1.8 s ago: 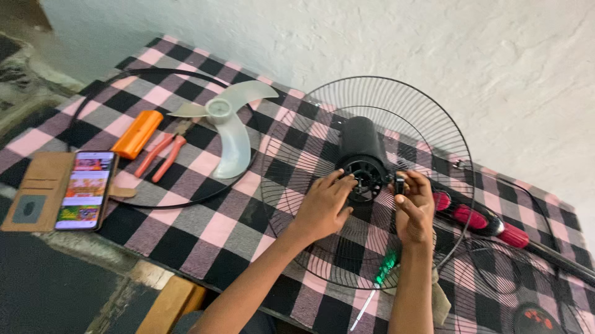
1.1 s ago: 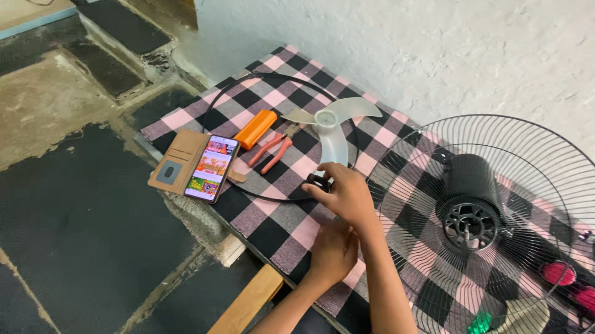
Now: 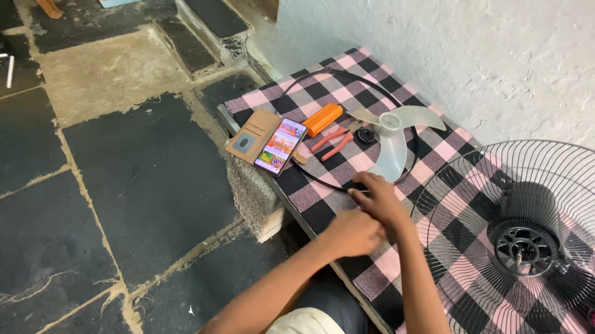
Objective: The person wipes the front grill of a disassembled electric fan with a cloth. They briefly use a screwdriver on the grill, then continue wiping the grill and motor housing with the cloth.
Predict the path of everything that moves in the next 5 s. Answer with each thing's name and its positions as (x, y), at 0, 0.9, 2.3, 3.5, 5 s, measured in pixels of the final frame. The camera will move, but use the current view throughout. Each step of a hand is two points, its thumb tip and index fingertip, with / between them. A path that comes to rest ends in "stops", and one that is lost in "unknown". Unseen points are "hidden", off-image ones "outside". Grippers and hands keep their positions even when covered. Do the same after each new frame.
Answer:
black wire fan grill with open hub: (524, 250) (524, 250) (490, 246) (481, 198) (504, 259)
green-handled screwdriver: outside outside outside outside (548, 297)
left hand: (378, 239)/(373, 235) (299, 150)/(275, 124) (393, 228)/(399, 218) (386, 203)/(386, 184) (280, 128)/(250, 103)
right hand: (351, 191)/(355, 180) (415, 240)/(424, 228) outside outside (509, 308)/(509, 298)

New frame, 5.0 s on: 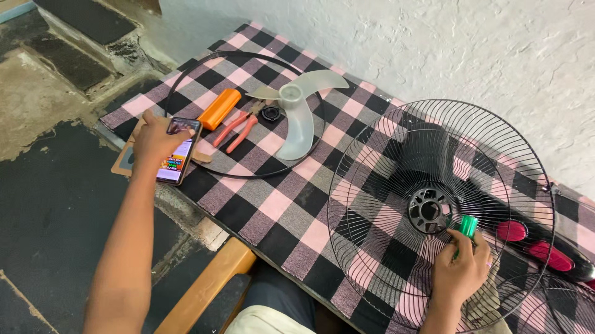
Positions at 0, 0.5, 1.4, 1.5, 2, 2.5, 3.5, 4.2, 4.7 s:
black wire fan grill with open hub: (430, 211) (430, 211) (430, 211) (430, 211) (430, 211) (430, 211) (425, 217) (424, 210) (422, 199)
green-handled screwdriver: (464, 238) (465, 234) (466, 231) (466, 231) (469, 230) (465, 230) (461, 251) (471, 211) (382, 199)
left hand: (193, 133)/(151, 115) (203, 138)/(169, 99) (197, 130)/(173, 101) (199, 130)/(175, 103) (201, 128)/(172, 99) (167, 155)/(156, 123) (336, 219)/(346, 211) (331, 214)/(341, 208) (329, 206)/(334, 198)
right hand: (454, 245)/(452, 236) (455, 243)/(451, 233) (456, 244)/(453, 233) (457, 243)/(453, 232) (459, 244)/(456, 233) (455, 244)/(453, 233) (448, 252)/(473, 240) (473, 235)/(497, 243) (368, 233)/(385, 223)

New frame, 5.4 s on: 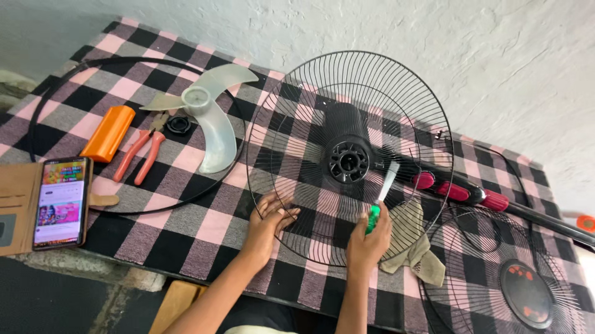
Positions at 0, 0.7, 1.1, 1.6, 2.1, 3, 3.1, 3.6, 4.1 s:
green-handled screwdriver: (378, 204) (353, 204) (362, 207) (362, 196) (356, 201) (346, 203) (349, 203) (345, 203) (343, 204)
right hand: (362, 215)/(378, 201) (351, 212)/(360, 201) (364, 213)/(371, 204) (363, 206)/(370, 197) (355, 209)/(360, 202) (345, 210)/(351, 201) stops

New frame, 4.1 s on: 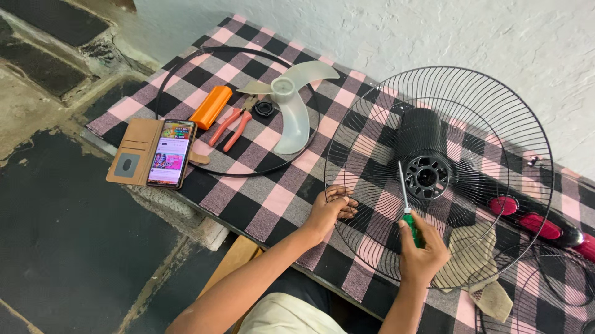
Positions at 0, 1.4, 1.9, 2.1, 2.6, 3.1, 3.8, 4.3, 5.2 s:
black wire fan grill with open hub: (427, 177) (426, 177) (422, 179) (422, 178) (422, 178) (424, 177) (423, 180) (421, 188) (421, 188)
green-handled screwdriver: (407, 213) (410, 213) (409, 223) (424, 230) (412, 222) (376, 234) (398, 221) (392, 229) (394, 234)
left hand: (346, 197)/(350, 193) (345, 197)/(349, 192) (342, 197)/(345, 194) (342, 197)/(347, 194) (343, 195)/(348, 195) (342, 189)/(350, 195) (331, 183)/(348, 195) (324, 196)/(341, 205) (332, 198)/(343, 207)
right hand: (404, 221)/(416, 211) (405, 220)/(416, 211) (407, 235)/(418, 223) (418, 239)/(430, 226) (406, 231)/(416, 221) (379, 246)/(382, 234) (392, 231)/(399, 221) (377, 241)/(379, 227) (379, 243)/(381, 232)

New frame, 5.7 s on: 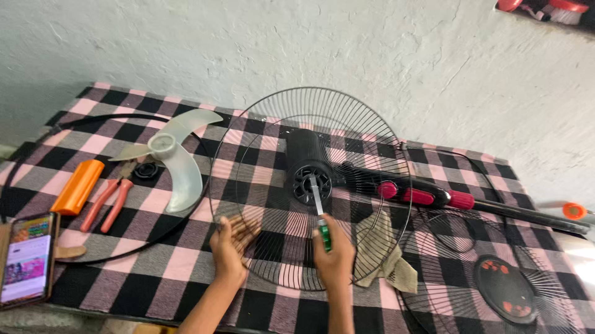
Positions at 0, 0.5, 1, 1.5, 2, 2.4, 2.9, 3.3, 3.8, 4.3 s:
black wire fan grill with open hub: (312, 184) (321, 170) (317, 171) (317, 172) (317, 174) (320, 172) (344, 190) (314, 145) (305, 110) (336, 134)
green-handled screwdriver: (322, 221) (325, 185) (272, 201) (450, 227) (403, 210) stops
beige cloth: (381, 252) (381, 252) (381, 252) (381, 252) (374, 247) (378, 247) (377, 271) stops
left hand: (223, 217)/(243, 218) (232, 194)/(248, 194) (230, 192)/(250, 189) (220, 196)/(242, 189) (223, 198)/(242, 191) (226, 200)/(243, 190) (232, 200)/(254, 193) (217, 196)/(238, 181) (220, 172)/(238, 158) (238, 171)/(247, 153)
right hand: (317, 232)/(323, 215) (319, 191)/(326, 178) (275, 208)/(277, 196) (465, 228)/(467, 221) (370, 267)/(379, 244) (376, 274)/(389, 260) (380, 304)/(392, 288) (375, 306)/(385, 291) stops

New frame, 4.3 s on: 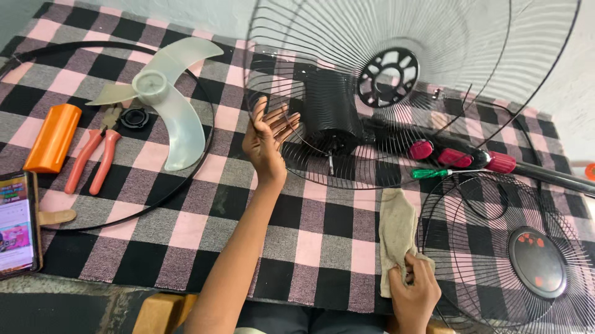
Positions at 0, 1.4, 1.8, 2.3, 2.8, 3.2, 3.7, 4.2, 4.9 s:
black wire fan grill with open hub: (388, 78) (446, 214) (456, 193) (383, 82) (344, 47) (307, 33) (290, 42) (253, 40) (326, 56)
beige cloth: (398, 237) (393, 247) (395, 249) (398, 246) (397, 240) (393, 231) (326, 196) (353, 113) (374, 162)
black and red fan motor with stand: (398, 141) (398, 141) (398, 141) (398, 141) (398, 141) (398, 141) (398, 141) (422, 114) (418, 111)
left hand: (259, 122)/(267, 98) (314, 149)/(309, 163) (310, 144)/(325, 149) (284, 141)/(308, 147) (291, 140)/(310, 142) (282, 134)/(297, 137) (268, 137)/(283, 137) (258, 138)/(277, 135) (268, 137)/(282, 140)
right hand: (396, 268)/(408, 255) (392, 265)/(402, 254) (393, 265)/(402, 256) (394, 264)/(403, 253) (393, 264)/(402, 253) (395, 247)/(397, 238) (332, 170)/(326, 174) (390, 52)/(386, 77) (403, 123)/(405, 108)

